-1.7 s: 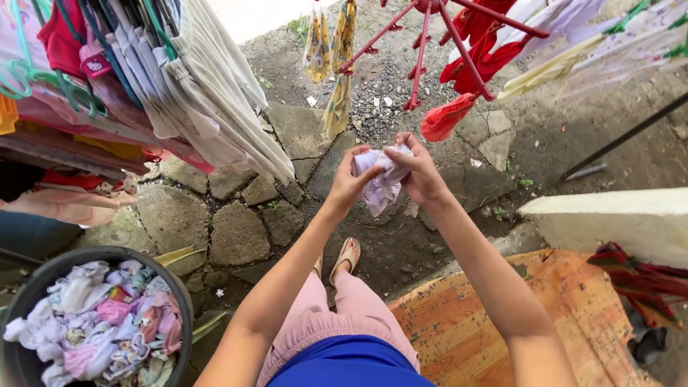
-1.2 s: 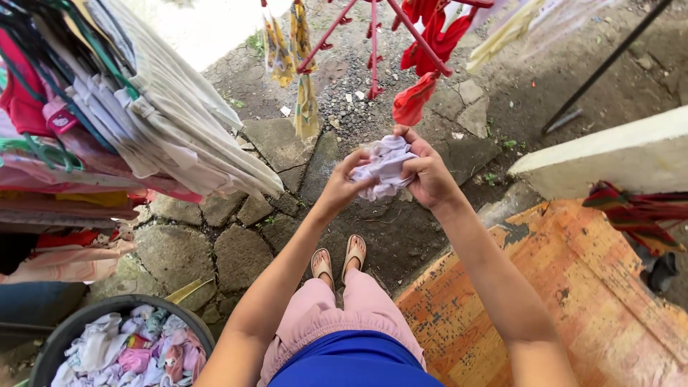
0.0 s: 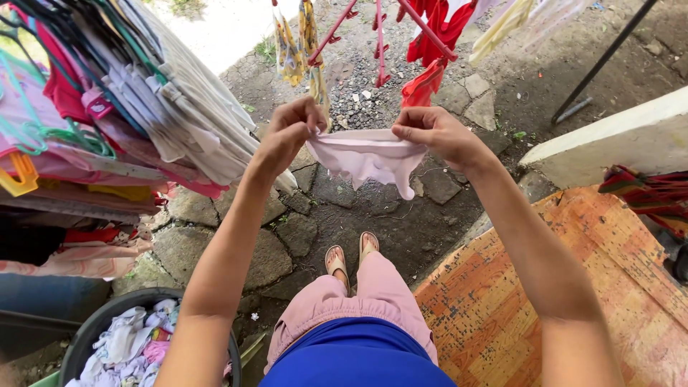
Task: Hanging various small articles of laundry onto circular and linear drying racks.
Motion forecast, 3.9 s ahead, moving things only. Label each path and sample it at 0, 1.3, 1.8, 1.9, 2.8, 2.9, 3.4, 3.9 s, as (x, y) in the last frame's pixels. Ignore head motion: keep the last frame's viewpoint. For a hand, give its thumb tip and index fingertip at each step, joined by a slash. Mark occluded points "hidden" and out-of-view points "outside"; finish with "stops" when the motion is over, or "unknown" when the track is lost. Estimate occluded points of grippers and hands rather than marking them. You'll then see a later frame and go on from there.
white tank top with small print: (368, 158) (366, 159) (340, 167) (339, 179) (285, 194) (303, 194) (287, 181) (240, 216)
left hand: (319, 134)/(308, 132) (433, 200)/(447, 164) (316, 170)/(311, 154) (327, 174)/(307, 145) (284, 141)/(274, 153) (281, 160)/(270, 164) (284, 198)/(270, 154) (210, 228)/(209, 212)
right hand: (395, 133)/(397, 139) (349, 123)/(335, 128) (341, 157)/(317, 139) (346, 146)/(323, 134) (315, 184)/(303, 171) (314, 139)/(301, 134) (318, 149)/(303, 124) (279, 192)/(265, 188)

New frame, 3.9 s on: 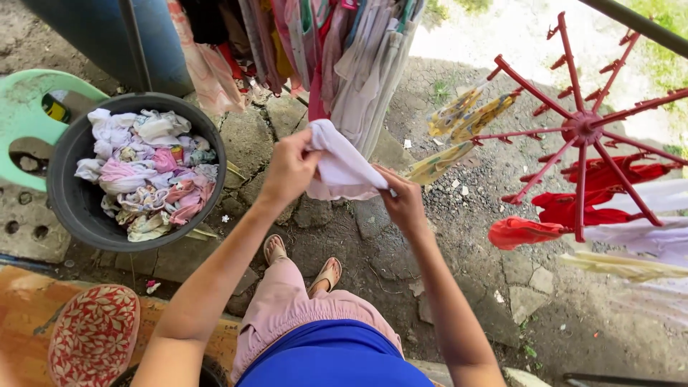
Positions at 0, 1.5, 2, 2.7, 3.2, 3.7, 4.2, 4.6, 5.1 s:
white tank top with small print: (340, 167) (219, 133) (186, 97) (171, 78) (121, 67) (125, 52) (127, 63) (126, 78) (155, 80)
green plastic clothes hanger: hidden hidden hidden hidden outside outside outside outside (186, 48)
left hand: (322, 151)/(333, 142) (215, 85)/(214, 80) (144, 48)/(145, 22) (120, 34)/outside (100, 15)/outside (101, 18)/(98, 8) (92, 37)/(105, 20) (74, 39)/(85, 9) (123, 49)/(158, 9)
right hand: (374, 184)/(370, 171) (255, 102)/(244, 98) (209, 87)/(202, 51) (195, 93)/(213, 88) outside outside outside outside (230, 76)/(206, 47)

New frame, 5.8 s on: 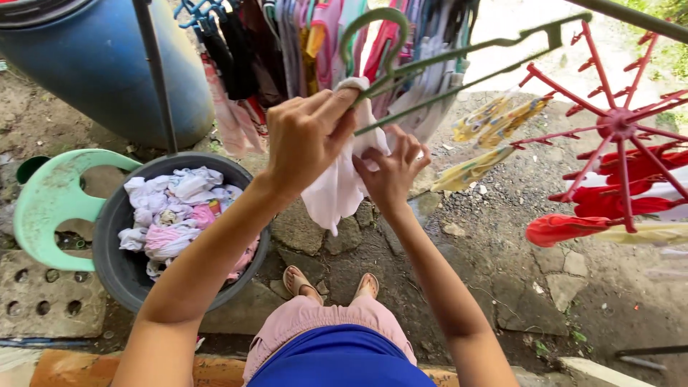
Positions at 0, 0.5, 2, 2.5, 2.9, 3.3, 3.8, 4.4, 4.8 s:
white tank top with small print: (339, 172) (400, 177) (419, 167) (355, 151) (326, 152) (311, 196) (378, 161) (471, 121) (517, 135)
green plastic clothes hanger: (430, 73) (382, 123) (405, 105) (330, 130) (322, 147) (305, 159) (348, 164) (503, 24) (539, 56)
bunch of white tops on dark hangers: (441, 70) (441, 70) (441, 70) (441, 70) (424, 99) (431, 91) (469, 83) (520, 112) (530, 83)
left hand: (357, 110)/(359, 87) (346, 142)/(348, 130) (306, 116)/(302, 115) (363, 141)/(353, 129) (339, 143)/(340, 152) (320, 176)/(311, 187) (361, 178)/(344, 182) (521, 21)/(506, 35) (563, 24)/(555, 46)
right hand: (356, 158)/(365, 153) (484, 134)/(474, 126) (481, 116)/(479, 110) (391, 151)/(385, 144) (436, 40)/(440, 30) (433, 44)/(458, 2) (482, 48)/(498, 14) (514, 71)/(551, 29) (519, 104)/(571, 54)

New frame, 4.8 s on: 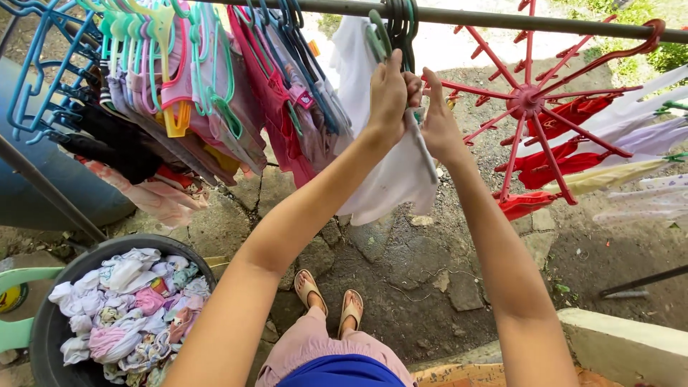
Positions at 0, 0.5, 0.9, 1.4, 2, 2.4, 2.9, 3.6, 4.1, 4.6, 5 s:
white tank top with small print: (392, 172) (354, 146) (348, 161) (331, 146) (299, 177) (299, 177) hidden hidden hidden hidden hidden
green plastic clothes hanger: (396, 81) (342, 46) (332, 41) hidden hidden hidden hidden hidden hidden hidden hidden
small white baby undershirt: hidden hidden hidden hidden hidden hidden (155, 376) (148, 359) outside (71, 373) (60, 352)
bunch of white tops on dark hangers: (392, 113) (381, 162) stops
left hand: (400, 50)/(404, 69) (337, 29)/(347, 40) (338, 27)/(344, 40) (319, 13)/(327, 34) (267, 114)/(258, 98) (207, 319)/(213, 317) (166, 368)/(175, 369) (147, 353)/(159, 359) outside outside (78, 361)/(79, 345)
right hand: (397, 128)/(425, 70) (418, 163)/(452, 118) (421, 188)/(451, 147) (423, 202)/(445, 162) (343, 235)/(342, 197) (230, 310)/(218, 286) (127, 374)/(119, 354) (118, 355)/(117, 335) (98, 359)/(103, 350) (71, 320)/(75, 320) (60, 344)/(65, 327)

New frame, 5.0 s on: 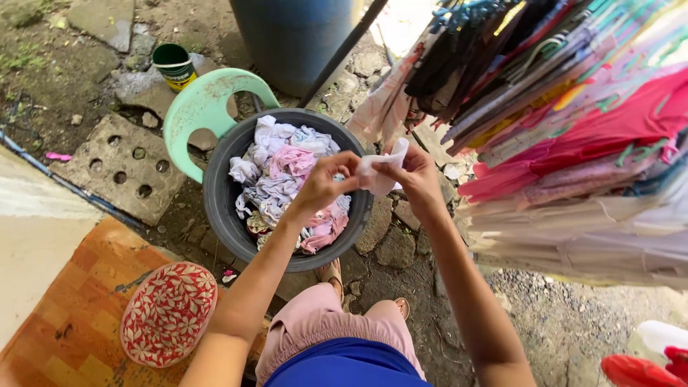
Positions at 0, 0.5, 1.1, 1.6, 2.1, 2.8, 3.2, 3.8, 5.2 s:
small white baby undershirt: (382, 170) (395, 198) (437, 225) (477, 193) (456, 211) (411, 181) (404, 147) (508, 162) (532, 176)
left hand: (366, 183)/(368, 171) (388, 163)/(377, 156) (459, 194)/(458, 172) (378, 185)/(385, 200) (408, 173)/(403, 176) (380, 118)/(381, 124) (446, 171)/(470, 141) (425, 135)/(413, 139) (497, 130)/(506, 133)
right hand: (380, 162)/(384, 152) (422, 201)/(425, 188) (447, 236)/(430, 213) (553, 188)/(497, 164) (522, 210)/(483, 186) (467, 211)/(450, 203) (442, 195)/(421, 192) (551, 135)/(534, 115) (587, 195)/(585, 184)

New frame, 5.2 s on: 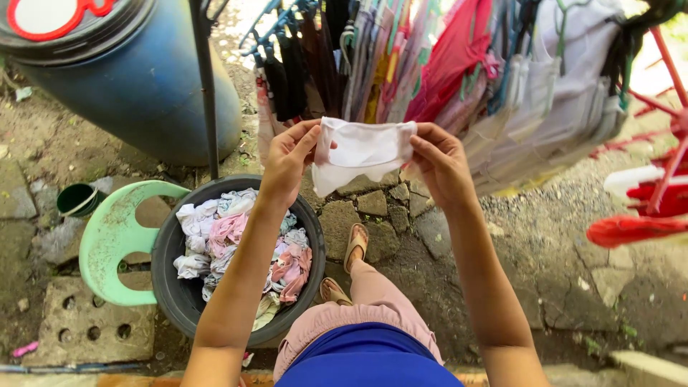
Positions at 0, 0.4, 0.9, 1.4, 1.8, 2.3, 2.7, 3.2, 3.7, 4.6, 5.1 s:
small white baby undershirt: (360, 153) (460, 189) (617, 270) outside outside outside outside outside outside outside outside
left hand: (316, 130)/(328, 126) (429, 156)/(436, 140) (623, 236)/(620, 229) outside outside outside outside outside outside outside outside
right hand: (414, 139)/(408, 130) (531, 186)/(532, 179) outside outside outside outside outside outside outside outside outside

